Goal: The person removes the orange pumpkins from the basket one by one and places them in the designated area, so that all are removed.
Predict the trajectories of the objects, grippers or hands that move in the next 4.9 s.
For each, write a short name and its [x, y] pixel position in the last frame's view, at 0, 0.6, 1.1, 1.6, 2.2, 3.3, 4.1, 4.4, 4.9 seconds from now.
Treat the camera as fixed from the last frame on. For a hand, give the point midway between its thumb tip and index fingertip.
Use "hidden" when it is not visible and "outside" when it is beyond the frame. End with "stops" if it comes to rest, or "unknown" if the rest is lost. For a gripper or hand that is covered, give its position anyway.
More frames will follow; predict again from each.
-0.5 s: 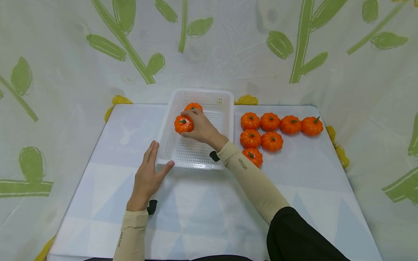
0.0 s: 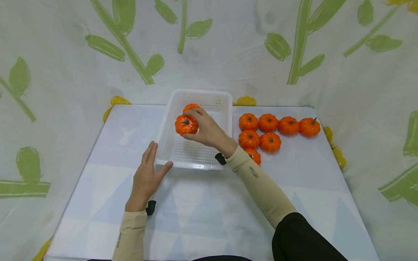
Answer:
small orange pumpkin: [187, 125] [202, 121] [221, 123] [243, 133] [266, 143] [274, 161] stops
right hand: [181, 125] [197, 120] [217, 123] [239, 133] [263, 143] [272, 161] [271, 161] [272, 159] [270, 147]

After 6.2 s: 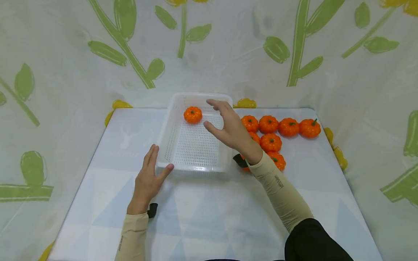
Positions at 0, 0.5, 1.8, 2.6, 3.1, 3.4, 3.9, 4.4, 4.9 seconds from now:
right hand: [204, 113] [196, 93] [186, 107] [187, 113] [188, 115] [188, 117] [188, 117] [186, 117] [183, 117]

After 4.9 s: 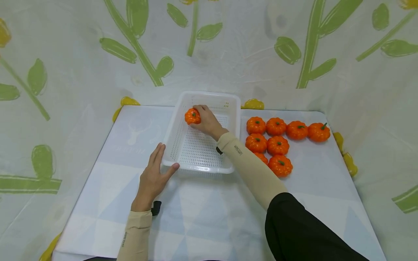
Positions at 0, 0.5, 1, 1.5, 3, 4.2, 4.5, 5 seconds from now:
small orange pumpkin: [193, 117] [193, 117] [194, 115] [200, 112] [298, 139] [307, 167] stops
right hand: [190, 116] [189, 116] [191, 113] [196, 111] [297, 138] [306, 165] stops

